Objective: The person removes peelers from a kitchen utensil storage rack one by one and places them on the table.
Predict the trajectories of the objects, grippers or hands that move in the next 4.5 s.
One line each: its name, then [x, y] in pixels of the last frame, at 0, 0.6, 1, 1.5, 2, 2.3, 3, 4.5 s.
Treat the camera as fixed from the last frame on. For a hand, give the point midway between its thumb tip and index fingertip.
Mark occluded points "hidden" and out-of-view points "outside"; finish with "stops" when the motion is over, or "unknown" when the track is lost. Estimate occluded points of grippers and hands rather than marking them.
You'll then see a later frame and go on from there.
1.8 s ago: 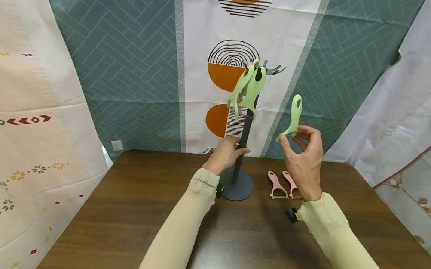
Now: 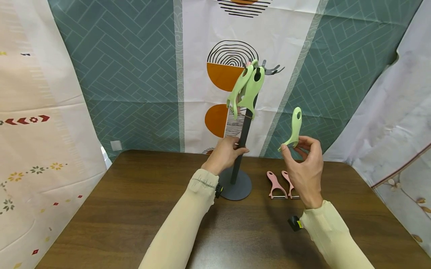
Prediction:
green peeler: [295, 132] [297, 135] [296, 137] [296, 140] [297, 141] [297, 142] [298, 145] [303, 153]
right hand: [289, 142] [291, 145] [290, 147] [290, 150] [291, 152] [292, 153] [293, 155] [298, 163]

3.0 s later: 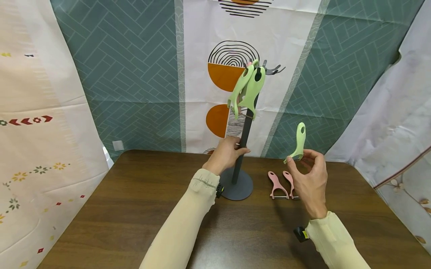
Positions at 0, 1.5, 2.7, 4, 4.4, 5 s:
green peeler: [300, 145] [304, 153] [305, 156] [307, 160] stops
right hand: [294, 156] [299, 163] [300, 167] [304, 170] stops

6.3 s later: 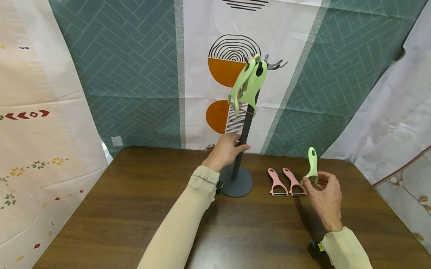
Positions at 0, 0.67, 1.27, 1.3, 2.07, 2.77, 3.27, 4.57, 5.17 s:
green peeler: [313, 167] [316, 169] [315, 171] [315, 171] [314, 173] [315, 175] [314, 177] stops
right hand: [310, 176] [313, 178] [315, 180] [315, 180] [314, 182] [317, 184] stops

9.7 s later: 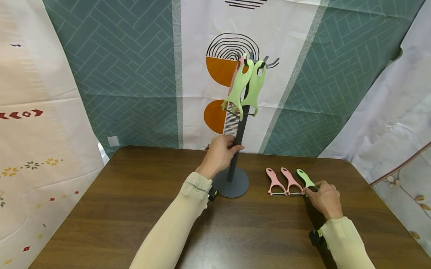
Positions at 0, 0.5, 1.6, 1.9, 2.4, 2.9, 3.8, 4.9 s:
green peeler: [238, 87] [245, 88] stops
right hand: [310, 188] [310, 188] [311, 188] [311, 188] [311, 185] [310, 180] [305, 167] [293, 154]

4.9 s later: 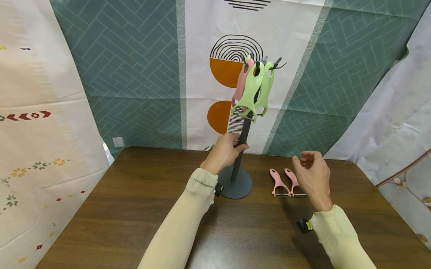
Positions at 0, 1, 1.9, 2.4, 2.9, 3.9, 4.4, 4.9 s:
right hand: [297, 155] [293, 144] [285, 137] [281, 134] [278, 130] [268, 123] [268, 118] [263, 115]

